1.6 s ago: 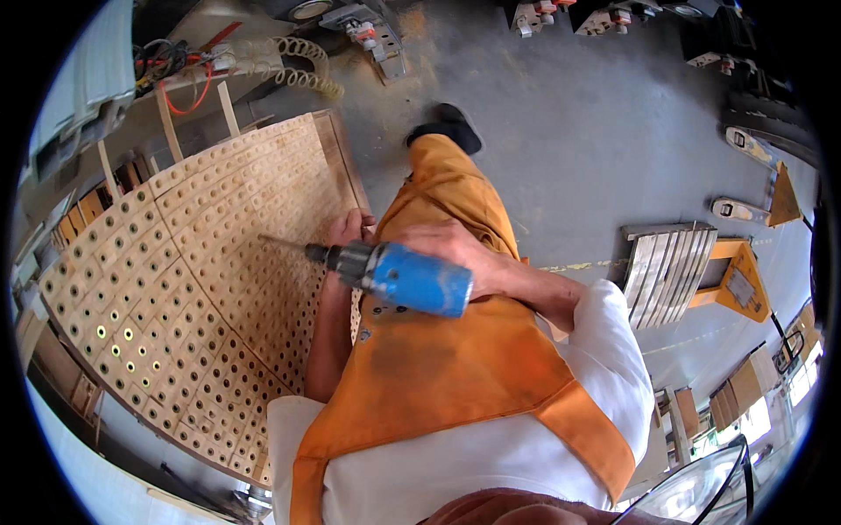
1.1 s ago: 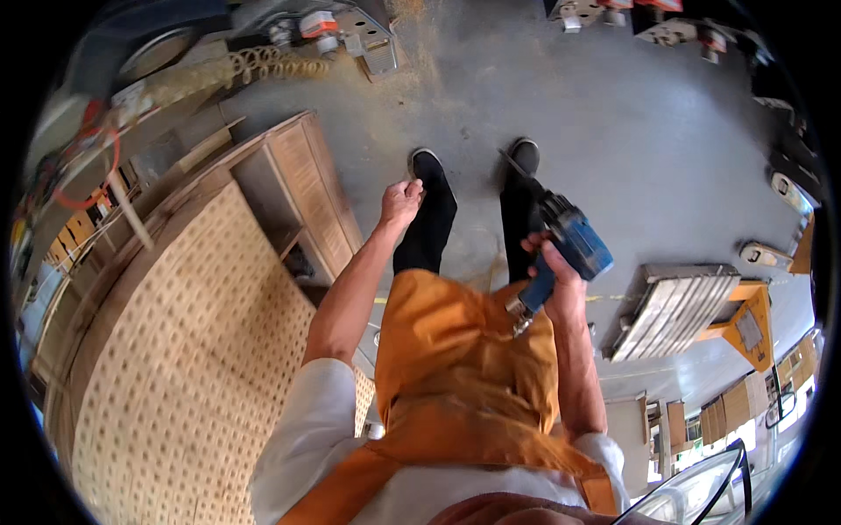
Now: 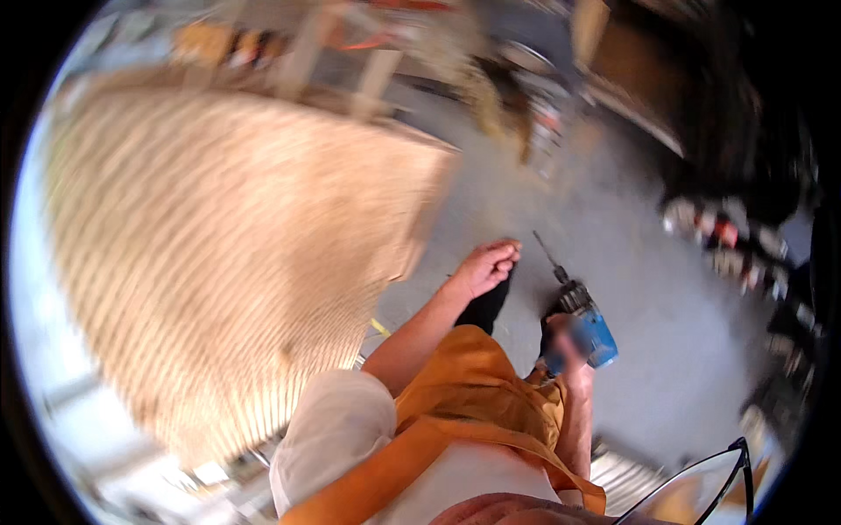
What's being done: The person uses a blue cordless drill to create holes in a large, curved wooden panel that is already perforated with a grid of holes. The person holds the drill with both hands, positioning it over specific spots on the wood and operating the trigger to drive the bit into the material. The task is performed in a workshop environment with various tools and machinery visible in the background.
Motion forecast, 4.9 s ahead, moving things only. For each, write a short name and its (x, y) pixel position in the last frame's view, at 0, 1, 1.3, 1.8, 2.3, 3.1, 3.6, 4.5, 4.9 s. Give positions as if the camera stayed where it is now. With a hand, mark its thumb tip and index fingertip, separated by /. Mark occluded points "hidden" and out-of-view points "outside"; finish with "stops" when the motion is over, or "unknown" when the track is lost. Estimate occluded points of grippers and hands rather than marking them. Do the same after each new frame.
blue pneumatic drill: (587, 331) (332, 508) (281, 493) (280, 487) (262, 500) outside (374, 508) (261, 484) (237, 492)
left hand: (508, 248)/(516, 248) (182, 408)/(184, 399) (159, 397)/(152, 384) (223, 409)/(229, 393) (181, 446)/(184, 438) (186, 425)/(194, 419) (206, 405)/(220, 395) (303, 384)/(325, 386) (297, 398)/(321, 397)
right hand: (555, 337)/(557, 323) (316, 497)/(307, 475) (273, 482)/(262, 463) (277, 476)/(256, 460) (262, 492)/(246, 471) outside/(322, 500) (354, 501)/(342, 479) (264, 478)/(253, 462) (246, 487)/(231, 462)

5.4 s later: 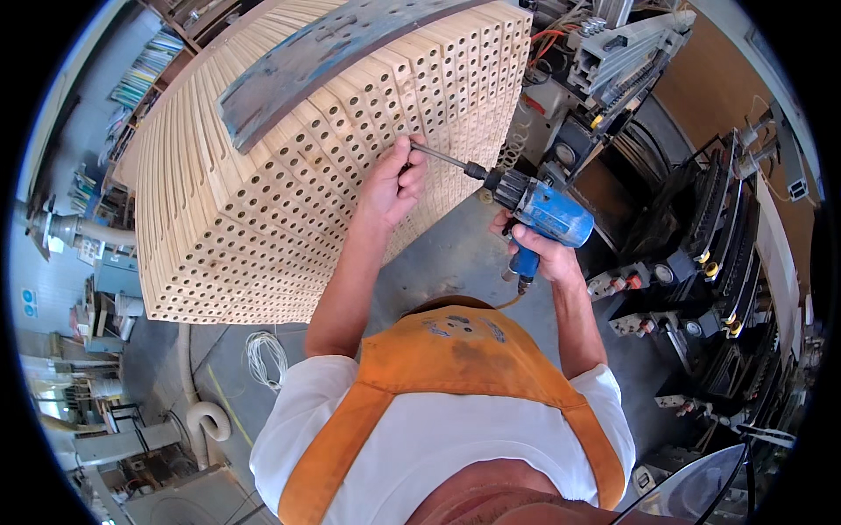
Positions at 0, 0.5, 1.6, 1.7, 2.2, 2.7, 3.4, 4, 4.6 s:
blue pneumatic drill: (544, 210) (517, 185) (515, 186) (525, 199) (556, 201) (527, 168) (520, 159) (500, 175) (580, 243)
left hand: (398, 138)/(419, 140) (412, 108)/(431, 103) (415, 139)/(430, 135) (402, 125)/(420, 124) (425, 127)/(440, 132) (410, 95)/(428, 85) (454, 183)/(469, 194) (433, 110)/(443, 102) (484, 167)/(493, 177)
right hand: (514, 230)/(505, 207) (486, 201)/(485, 182) (486, 202)/(488, 180) (496, 213)/(496, 190) (530, 220)/(524, 202) (492, 182)/(488, 165) (487, 178)/(485, 164) (481, 191)/(489, 165) (560, 253)/(552, 240)

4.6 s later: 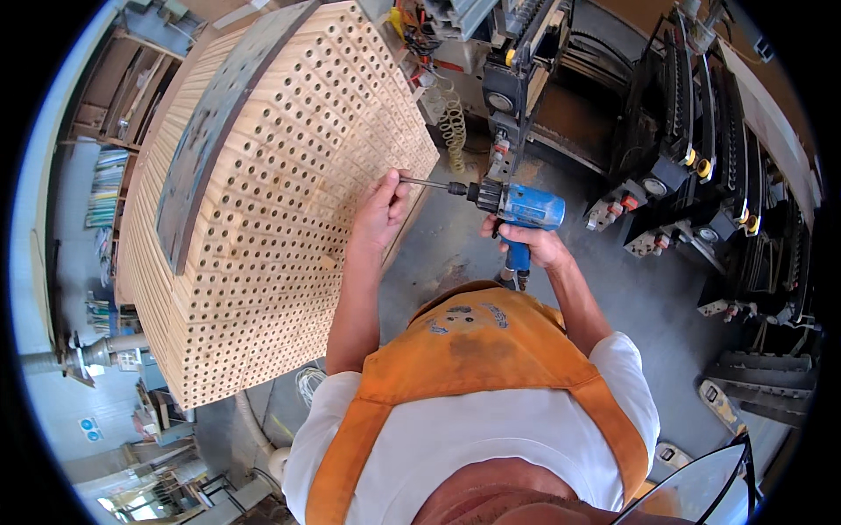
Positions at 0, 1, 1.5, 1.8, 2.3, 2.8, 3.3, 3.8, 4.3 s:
blue pneumatic drill: (523, 206) (501, 165) (492, 124) (489, 117) (488, 117) (521, 134) (492, 125) (487, 123) (482, 130)
left hand: (393, 172)/(407, 176) (413, 118)/(424, 114) (399, 88)/(412, 80) (426, 152)/(434, 151) (421, 136)/(433, 141) (401, 102)/(416, 107) (406, 94)/(416, 92) (475, 222)/(479, 232) unknown
right hand: (501, 227)/(493, 213) (479, 177)/(477, 169) (469, 136)/(466, 129) (467, 132)/(464, 125) (467, 134)/(464, 124) (502, 152)/(494, 143) (471, 138)/(468, 131) stops

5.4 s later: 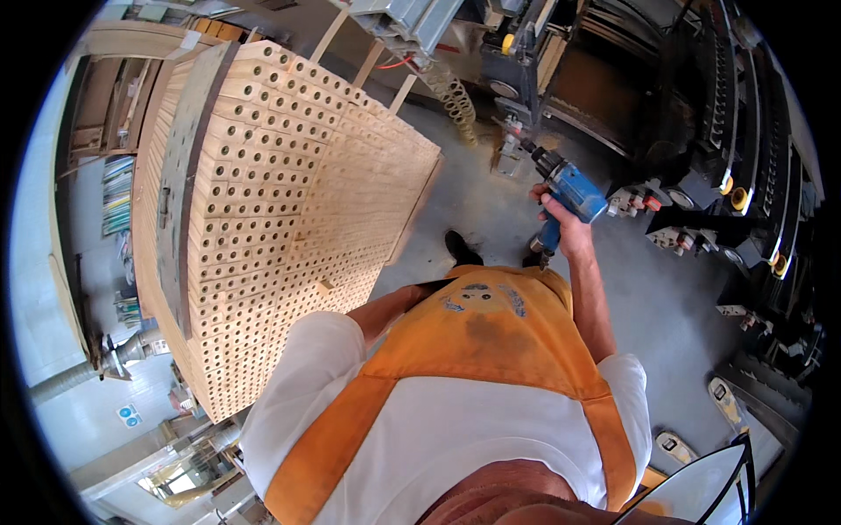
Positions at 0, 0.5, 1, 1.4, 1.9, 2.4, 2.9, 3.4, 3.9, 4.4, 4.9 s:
blue pneumatic drill: (569, 188) (567, 199) (551, 197) (535, 183) (521, 183) (488, 154) (477, 146) (475, 147) (507, 171) (520, 174) (513, 180)
handful of small metal inserts: hidden hidden (416, 276) (424, 213) (395, 173) (389, 142) (398, 163) (416, 206) (392, 170) stops
left hand: (447, 281)/(458, 286) (467, 262)/(482, 263) (429, 258)/(442, 269) (428, 188)/(441, 184) (397, 144)/(408, 143) (382, 115)/(394, 109) (401, 144)/(408, 141) (417, 186)/(428, 179) (392, 153)/(400, 149) (397, 142)/(408, 141) (404, 141)/(414, 145)
right hand: (545, 197)/(544, 185) (543, 209)/(542, 198) (528, 210)/(525, 199) (509, 201)/(505, 189) (495, 203)/(489, 188) (463, 173)/(460, 162) (453, 167)/(453, 155) (453, 168)/(451, 152) (483, 190)/(480, 177) (497, 197)/(490, 184) (493, 201)/(488, 186)

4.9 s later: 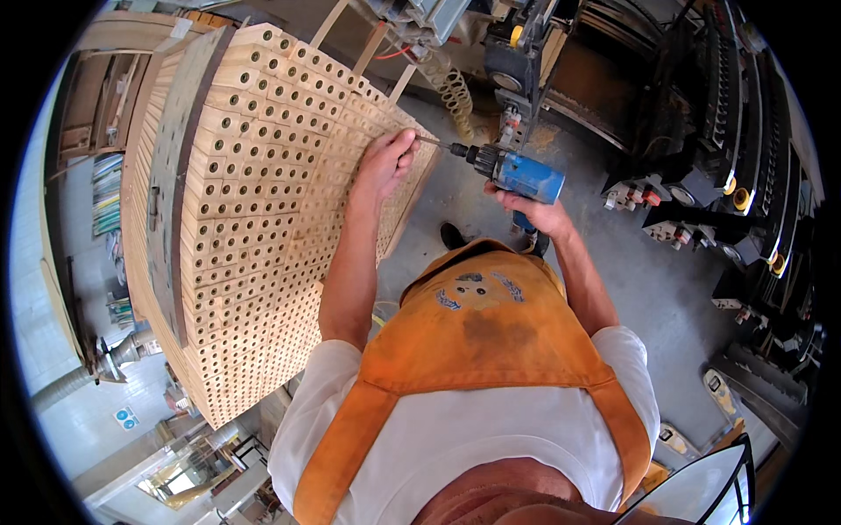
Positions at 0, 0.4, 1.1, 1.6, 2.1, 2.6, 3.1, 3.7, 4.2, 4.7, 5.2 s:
blue pneumatic drill: (520, 175) (495, 147) (486, 141) (521, 161) (498, 149) (489, 145) (487, 144) (493, 149) (521, 166) (492, 155) (483, 154)
handful of small metal inserts: (399, 160) (396, 132) (409, 167) (402, 153) (404, 136) (411, 163) (407, 163) (401, 157) (406, 156) (406, 138) (417, 167)
left hand: (407, 132)/(416, 137) (388, 107)/(400, 101) (405, 142)/(416, 146) (400, 129)/(412, 131) (393, 111)/(404, 108) (411, 142)/(422, 138) (410, 139)/(419, 135) (397, 132)/(408, 129) (404, 130)/(416, 133) (398, 115)/(409, 110) (417, 145)/(426, 145)
right hand: (501, 196)/(495, 180) (471, 165)/(469, 153) (463, 161)/(460, 148) (498, 183)/(493, 170) (472, 165)/(469, 156) (465, 163)/(464, 152) (465, 162)/(463, 153) (470, 170)/(466, 155) (499, 186)/(491, 175) (469, 171)/(467, 162) (460, 171)/(459, 161)

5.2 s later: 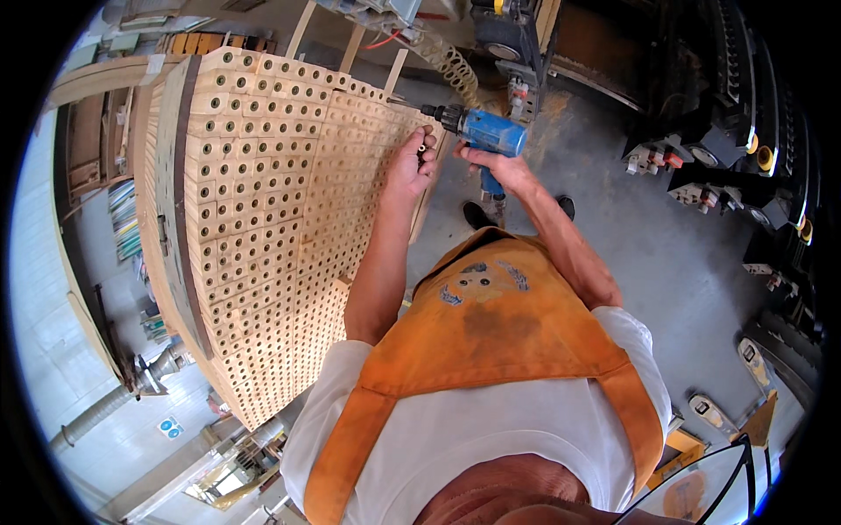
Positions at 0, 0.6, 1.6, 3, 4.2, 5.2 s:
blue pneumatic drill: (486, 131) (509, 142) (486, 145) (487, 155) (511, 173) (486, 172)
handful of small metal inserts: (422, 154) (399, 149) (407, 159) (398, 153) (389, 175) (395, 166)
left hand: (418, 131)/(429, 129) (392, 126)/(402, 123) (403, 135)/(414, 131) (384, 129)/(395, 125) (387, 149)/(396, 147) (384, 141)/(391, 134)
right hand: (464, 152)/(462, 142) (489, 166)/(483, 153) (464, 165)/(463, 155) (465, 175)/(462, 165) (489, 194)/(482, 183) (462, 190)/(459, 179)

